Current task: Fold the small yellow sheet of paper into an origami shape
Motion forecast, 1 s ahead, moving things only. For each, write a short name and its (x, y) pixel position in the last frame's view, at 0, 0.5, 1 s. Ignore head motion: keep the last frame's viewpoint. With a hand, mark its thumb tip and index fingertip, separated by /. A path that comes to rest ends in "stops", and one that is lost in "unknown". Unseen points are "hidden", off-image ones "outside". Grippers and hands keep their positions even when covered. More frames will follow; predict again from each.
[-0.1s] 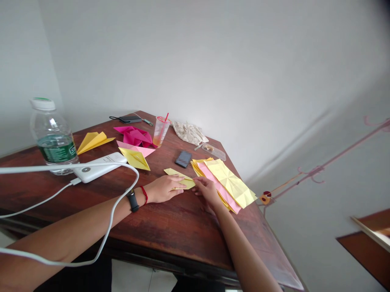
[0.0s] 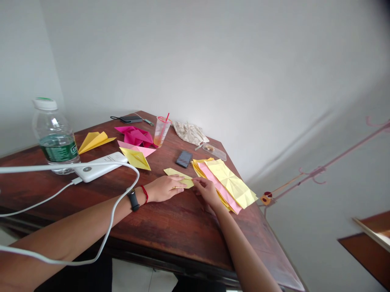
left hand: (184, 190)/(191, 188) (184, 191)/(193, 190) (183, 199)/(192, 195)

